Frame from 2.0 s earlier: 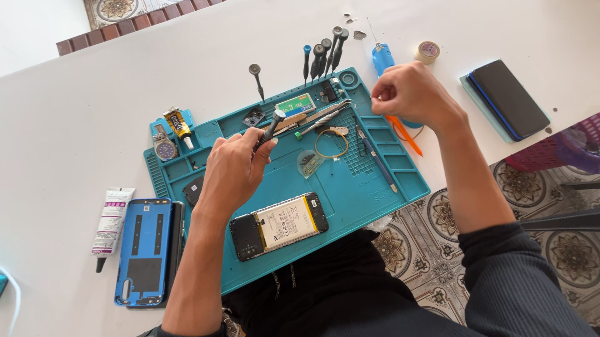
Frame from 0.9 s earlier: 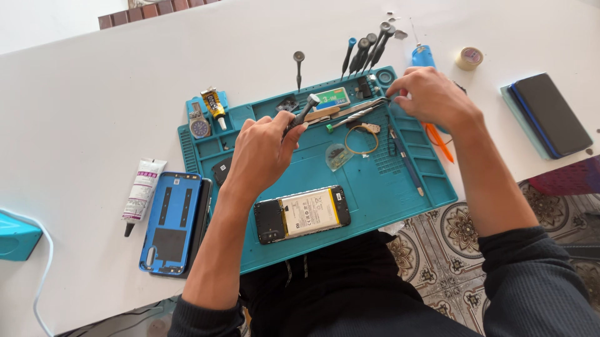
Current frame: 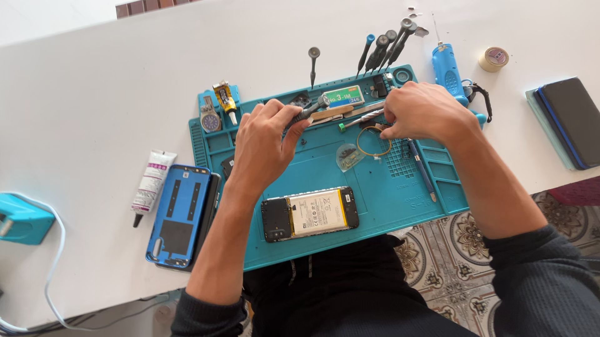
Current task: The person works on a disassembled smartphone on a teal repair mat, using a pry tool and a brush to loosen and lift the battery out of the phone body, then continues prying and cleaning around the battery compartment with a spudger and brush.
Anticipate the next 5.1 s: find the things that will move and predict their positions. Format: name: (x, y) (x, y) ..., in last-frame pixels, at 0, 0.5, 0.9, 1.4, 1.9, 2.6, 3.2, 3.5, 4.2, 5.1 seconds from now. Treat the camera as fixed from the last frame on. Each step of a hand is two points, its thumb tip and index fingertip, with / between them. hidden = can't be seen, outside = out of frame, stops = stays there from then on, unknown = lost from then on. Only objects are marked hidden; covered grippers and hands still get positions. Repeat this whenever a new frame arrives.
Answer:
grey metal precision screwdriver: (306, 113) (302, 112) (320, 136) (269, 104) (254, 120) (264, 157) (257, 169) (252, 170) stops
blue double-ended pry tool: (422, 170) (422, 170) (422, 170) (422, 170) (422, 170) (422, 170) (422, 170) (425, 165) (429, 156) (389, 166)
tan rubber band: (374, 140) (379, 125) (376, 127) stops
left hand: (308, 122)/(301, 115) (306, 121)/(297, 111) (325, 148)/(320, 134) (277, 110)/(267, 116) (258, 122)/(249, 136) (268, 158)/(254, 161) (263, 166)/(241, 164) (312, 213)/(291, 175) (312, 242)/(279, 196) (212, 230)/(178, 201)
right hand: (387, 139)/(396, 125) (385, 112)/(380, 104) (354, 152)/(339, 120) (354, 112)/(354, 108) (354, 105)/(348, 97) (360, 96)/(359, 93) (415, 160)/(431, 158) (417, 169)/(427, 165) (427, 164)/(429, 155) (395, 168)/(390, 168)

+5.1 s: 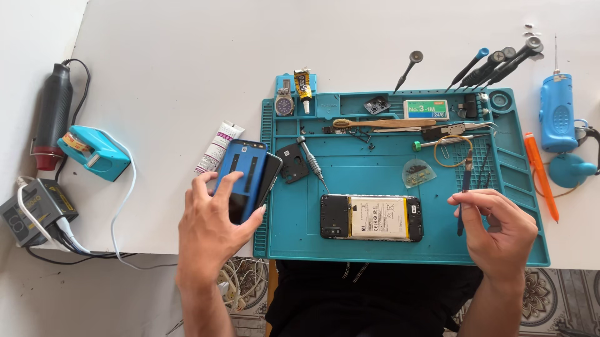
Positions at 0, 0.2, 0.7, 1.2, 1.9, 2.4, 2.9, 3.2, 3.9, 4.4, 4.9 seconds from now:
grey metal precision screwdriver: (313, 163) (313, 163) (313, 163) (313, 163) (313, 163) (328, 171) (280, 163) (292, 161) (292, 161) (292, 161) (284, 169)
blue double-ended pry tool: (464, 195) (464, 193) (461, 195) (465, 201) (491, 208) stops
black square plastic board cover: (293, 163) (293, 163) (293, 163) (293, 163) (293, 163) (293, 163) (293, 163) (293, 163) (301, 133) (294, 127) (294, 128)
left hand: (261, 210)/(236, 174) (264, 201)/(236, 174) (254, 194)/(225, 169) (275, 199)/(233, 171) (335, 200)/(310, 180) (325, 184)/(316, 170) (277, 167)/(267, 169) (298, 174)/(274, 169) (288, 152)/(285, 145) (292, 157)/(282, 135) (286, 171)/(275, 162)
right hand: (464, 198)/(459, 196) (464, 197)/(458, 192) (460, 197)/(454, 193) (468, 200)/(461, 191) (479, 202)/(475, 200) (480, 200)/(477, 200) (479, 199)/(475, 199) stops

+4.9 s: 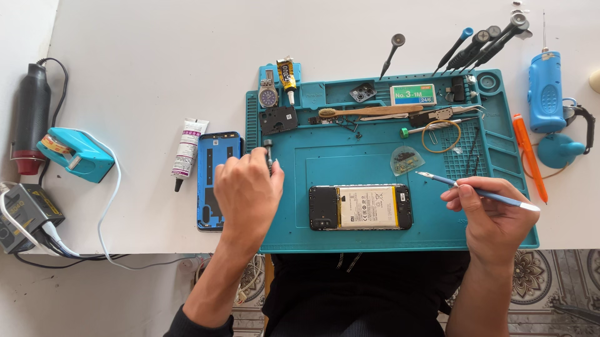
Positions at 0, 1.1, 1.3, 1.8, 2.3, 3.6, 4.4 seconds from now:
grey metal precision screwdriver: (269, 163) (284, 167) stops
blue double-ended pry tool: (477, 191) (463, 189) (461, 189) (461, 188) (461, 184) (471, 196) (458, 192)
narrow black phone speaker module: (404, 206) (404, 206) (404, 206) (404, 206) (404, 206) (399, 212) (312, 198)
left hand: (274, 164)/(263, 156) (364, 232)/(340, 181) (392, 244)/(371, 193) (414, 230)/(388, 182) (413, 230)/(392, 184) (408, 228)/(397, 201) (316, 194)/(314, 182)
right hand: (465, 183)/(462, 183) (455, 180)/(451, 181) (456, 181)/(451, 182) (455, 179)/(450, 180) (457, 175)/(448, 179) (481, 188)/(460, 191) (451, 184)/(439, 184)

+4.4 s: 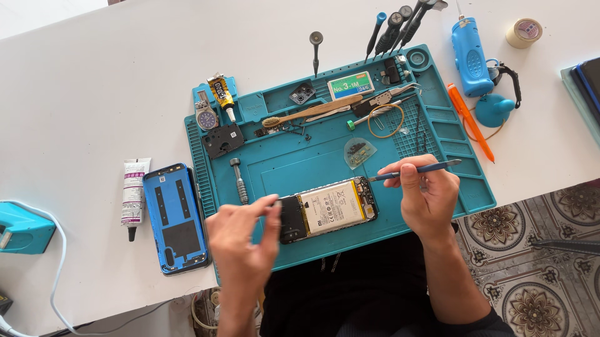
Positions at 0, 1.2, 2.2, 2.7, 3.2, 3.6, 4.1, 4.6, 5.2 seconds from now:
blue double-ended pry tool: (414, 170) (400, 178) (403, 169) (406, 171) (391, 176) (398, 171) (393, 164) (392, 168) (380, 165)
narrow black phone speaker module: (275, 213) (250, 224) stops
left hand: (279, 208)/(273, 196) (360, 213)/(340, 178) (361, 214)/(341, 179) (362, 214)/(341, 179) (362, 215)/(342, 178) (363, 213)/(341, 178) (362, 213)/(342, 179) (388, 219)/(362, 172) (384, 216)/(361, 171)
right hand: (405, 165)/(396, 167) (391, 185)/(395, 161) (381, 165)/(379, 166) (382, 166)/(380, 167) (368, 172)/(372, 174) (372, 170)/(376, 169) (373, 169)/(369, 162) (378, 172)/(380, 150) (374, 174)/(383, 154)

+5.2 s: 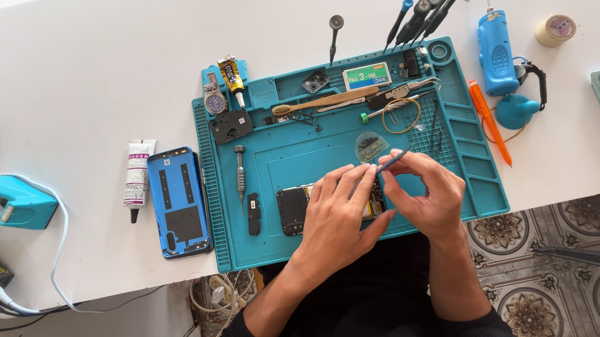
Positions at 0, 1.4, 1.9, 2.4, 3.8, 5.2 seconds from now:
blue double-ended pry tool: (391, 162) (394, 162) (372, 165) (362, 159) (459, 162) (441, 154)
left hand: (391, 214)/(371, 167) (391, 213)/(371, 165) (391, 215)/(377, 173) (388, 213)/(362, 160) (390, 216)/(368, 167) (388, 210)/(355, 165)
right hand: (384, 171)/(396, 151) (383, 172)/(391, 159) (387, 165)/(389, 160) (367, 178)/(374, 168) (450, 160)/(438, 152) (439, 150)/(431, 149)

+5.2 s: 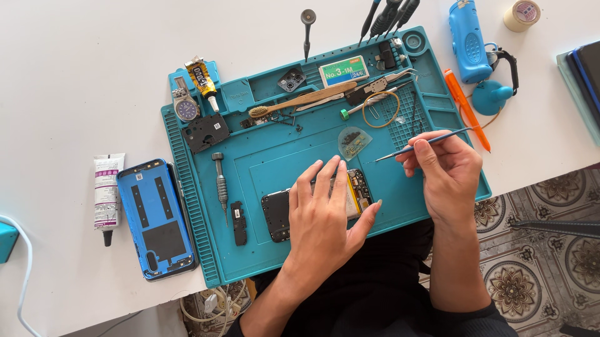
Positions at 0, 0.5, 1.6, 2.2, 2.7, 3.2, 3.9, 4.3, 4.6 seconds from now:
blue double-ended pry tool: (423, 144) (413, 147) (402, 142) (395, 142) (399, 142) (408, 144) (401, 147) (397, 146) (394, 146)
left hand: (376, 206)/(339, 163) (376, 206)/(341, 165) (381, 211)/(346, 170) (375, 208)/(341, 170) (377, 210)/(340, 170) (377, 208)/(347, 175) (372, 200)/(336, 168) (372, 201)/(339, 172) (372, 202)/(340, 176)
right hand: (421, 140)/(412, 141) (405, 149)/(395, 149) (396, 143)/(399, 122) (391, 138)/(396, 124) (397, 140)/(400, 128) (404, 141)/(410, 130) (392, 148)/(397, 135) (389, 147)/(394, 135) (389, 145)/(391, 132)

